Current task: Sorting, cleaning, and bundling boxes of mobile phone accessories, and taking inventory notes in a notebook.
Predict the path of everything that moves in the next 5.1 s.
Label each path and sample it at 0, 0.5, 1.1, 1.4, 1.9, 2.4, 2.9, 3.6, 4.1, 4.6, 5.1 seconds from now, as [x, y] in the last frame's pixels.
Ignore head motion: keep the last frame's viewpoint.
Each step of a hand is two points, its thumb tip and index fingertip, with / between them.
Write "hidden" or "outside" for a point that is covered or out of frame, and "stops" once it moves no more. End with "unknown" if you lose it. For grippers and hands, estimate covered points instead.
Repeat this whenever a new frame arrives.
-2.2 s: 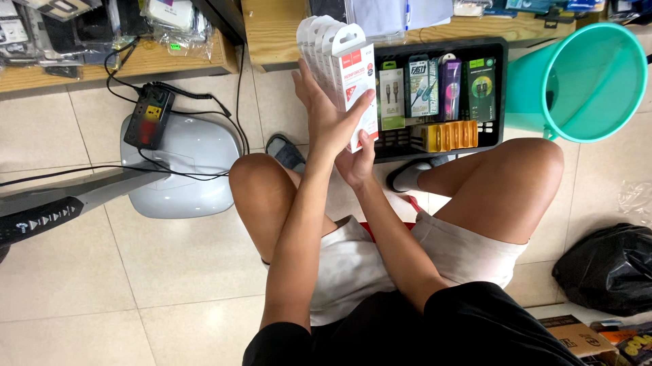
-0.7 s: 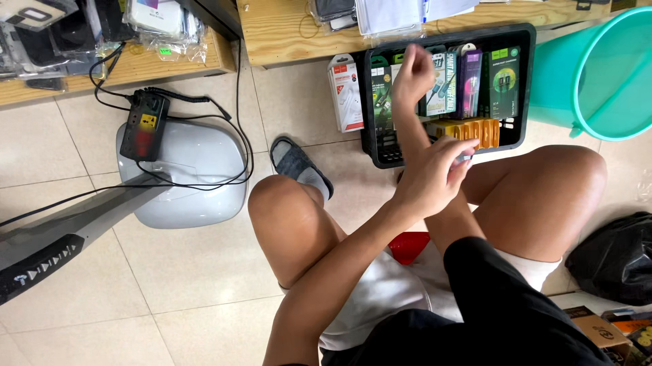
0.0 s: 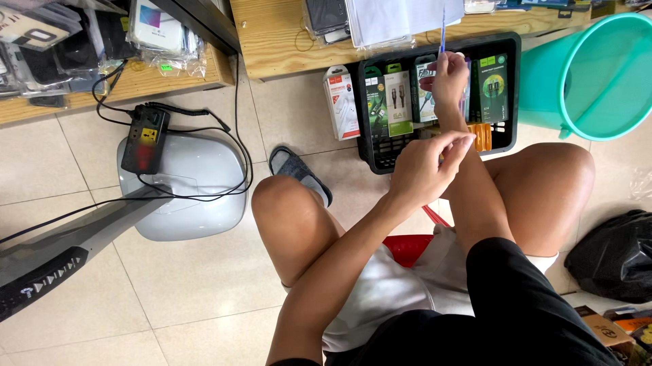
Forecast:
blue and white ballpoint pen: [443, 36] [468, 57] [512, 96] [545, 125] [595, 351] [597, 345] outside [535, 234] [565, 271] [576, 283] [573, 270]
white lined notebook: [402, 17] [402, 17] [426, 23] [504, 70] [583, 234] [534, 260] [526, 263] [553, 290] [512, 265] [531, 274] [542, 273]
left hand: [467, 142]/[472, 139] [482, 156]/[479, 154] [462, 132]/[460, 123] [441, 129]/[390, 105] [492, 218]/[478, 175] [503, 246]/[479, 214] [506, 244]/[497, 219] [536, 255]/[513, 263] [488, 238]/[471, 250] [495, 234]/[485, 252] [509, 235]/[494, 251]
right hand: [445, 58]/[438, 60] [449, 41]/[441, 38] [473, 38]/[468, 45] [542, 106]/[527, 111] [611, 294]/[603, 305] [592, 293]/[567, 287] outside [591, 242]/[523, 212] [552, 240]/[512, 218] [521, 238]/[519, 237] [519, 230]/[522, 230]

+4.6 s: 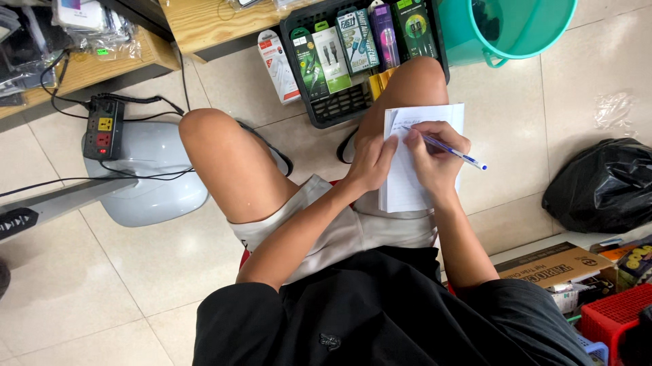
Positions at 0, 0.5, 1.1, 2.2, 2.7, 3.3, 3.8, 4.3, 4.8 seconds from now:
left hand: [391, 132]/[390, 155] [402, 130]/[397, 151] [401, 128]/[397, 149] [401, 129]/[402, 146] [399, 131]/[398, 149] stops

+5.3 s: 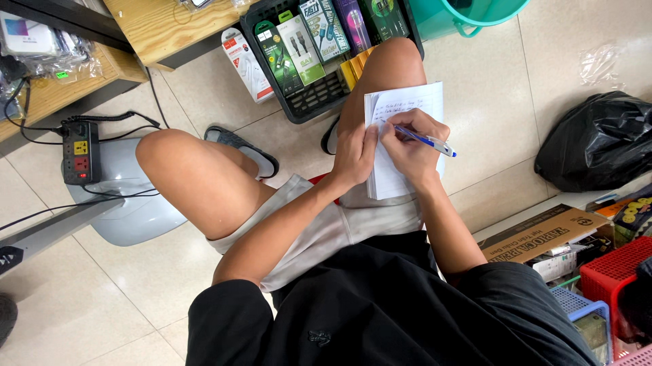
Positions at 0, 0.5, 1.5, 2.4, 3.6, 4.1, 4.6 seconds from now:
blue and white ballpoint pen: [421, 138] [426, 137] [430, 138] [437, 137] [428, 128] [426, 128] [427, 138]
left hand: [374, 125]/[374, 143] [374, 126]/[374, 144] [374, 125]/[375, 142] [374, 126]/[373, 143] [385, 124]/[381, 141] [387, 123]/[381, 141] [387, 123]/[386, 134]
right hand: [390, 122]/[393, 126] [395, 119]/[398, 121] [398, 118]/[402, 120] [406, 119]/[407, 120] [393, 113]/[394, 112] [397, 113]/[395, 110] [390, 120]/[391, 121]

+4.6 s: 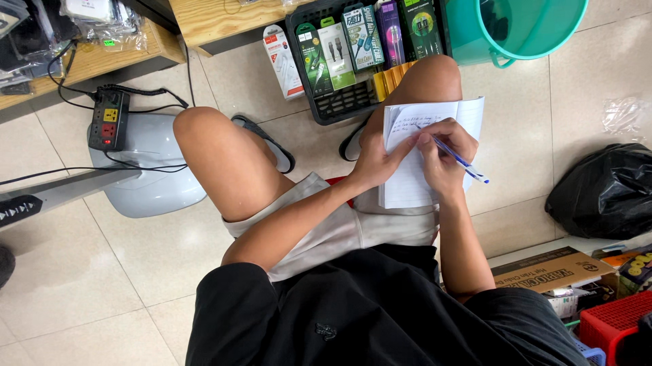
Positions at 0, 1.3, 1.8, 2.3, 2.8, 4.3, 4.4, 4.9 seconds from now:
left hand: [417, 134]/[414, 144] [407, 134]/[408, 128] [408, 136]/[416, 135] [412, 132]/[413, 140] [414, 133]/[413, 142] [406, 135]/[407, 120] [405, 136]/[405, 120] [409, 135]/[407, 126]

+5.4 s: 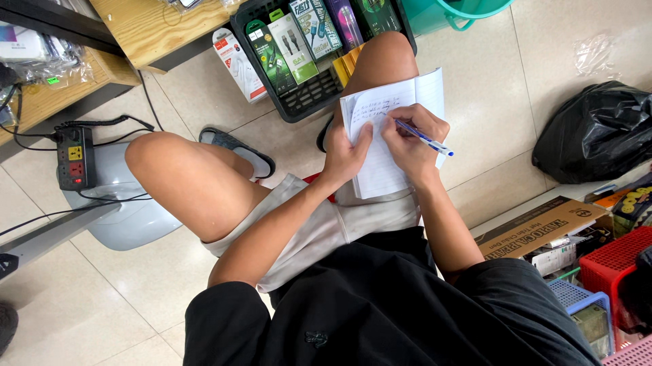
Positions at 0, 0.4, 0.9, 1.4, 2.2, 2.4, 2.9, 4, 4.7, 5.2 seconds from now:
blue and white ballpoint pen: [420, 135] [425, 136] [423, 136] [428, 135] [425, 134] [427, 134] [427, 134] [429, 135] [471, 106] [443, 121]
white lined notebook: [393, 133] [393, 133] [394, 133] [394, 133] [392, 133] [393, 132] [393, 132] [392, 133] [377, 109] [371, 97]
left hand: [373, 122]/[374, 123] [371, 120]/[371, 118] [376, 116]/[376, 126] [376, 116]/[370, 137] [375, 115]/[372, 134] [376, 115]/[371, 134] [375, 116]/[373, 133] [373, 122]/[374, 113] [344, 94]/[346, 111] [316, 91]/[320, 108]
right hand: [388, 114]/[391, 118] [393, 113]/[394, 117] [390, 115]/[393, 118] [398, 113]/[399, 115] [396, 114]/[398, 115] [399, 113]/[400, 114] [399, 114]/[401, 115] [402, 113]/[403, 114] [498, 116]/[471, 77] [449, 124]/[431, 110]

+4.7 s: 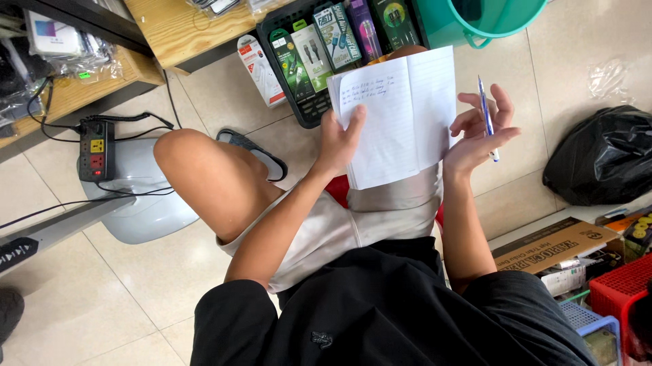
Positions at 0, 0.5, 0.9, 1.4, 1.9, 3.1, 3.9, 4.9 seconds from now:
blue and white ballpoint pen: [488, 119] [459, 133] [432, 131] [409, 115] [392, 124] [313, 12] outside outside
white lined notebook: [395, 117] [388, 106] [388, 106] [385, 108] [384, 105] [299, 5] outside outside
left hand: [368, 99]/[368, 116] [341, 95]/[342, 112] [343, 97]/[343, 115] [342, 90]/[341, 111] [342, 96]/[343, 108] [252, 58]/[221, 58] [280, 59]/[280, 48] [235, 38]/[244, 33]
right hand: [517, 129]/[491, 91] [469, 135]/[450, 120] [416, 139]/[415, 110] [364, 183]/[390, 103] [406, 174]/[406, 152] [320, 24]/[318, 31] outside [203, 18]/[206, 18]

